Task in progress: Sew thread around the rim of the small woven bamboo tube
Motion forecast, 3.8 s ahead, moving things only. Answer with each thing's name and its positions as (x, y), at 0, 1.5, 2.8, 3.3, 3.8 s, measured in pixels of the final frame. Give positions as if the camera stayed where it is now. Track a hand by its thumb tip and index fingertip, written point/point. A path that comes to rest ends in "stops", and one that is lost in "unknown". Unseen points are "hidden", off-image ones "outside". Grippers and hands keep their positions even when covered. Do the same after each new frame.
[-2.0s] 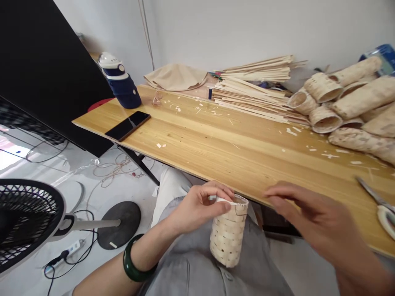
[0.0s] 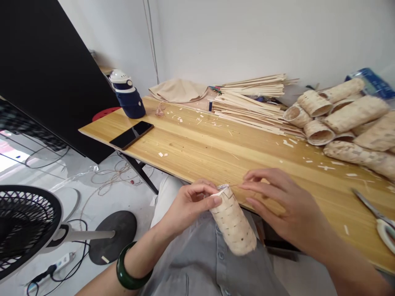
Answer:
small woven bamboo tube: (233, 221) (236, 232) (238, 239) stops
thin brown thread with needle: (237, 187) (240, 211) (245, 213) (244, 215) (243, 217)
left hand: (225, 198)/(223, 201) (234, 204)/(230, 213) (226, 210)/(239, 209) (229, 215)/(236, 215) (221, 219)/(234, 219)
right hand: (249, 197)/(238, 192) (366, 222)/(340, 212) (246, 204)/(242, 204) (246, 205)/(241, 205) (246, 208)/(240, 207)

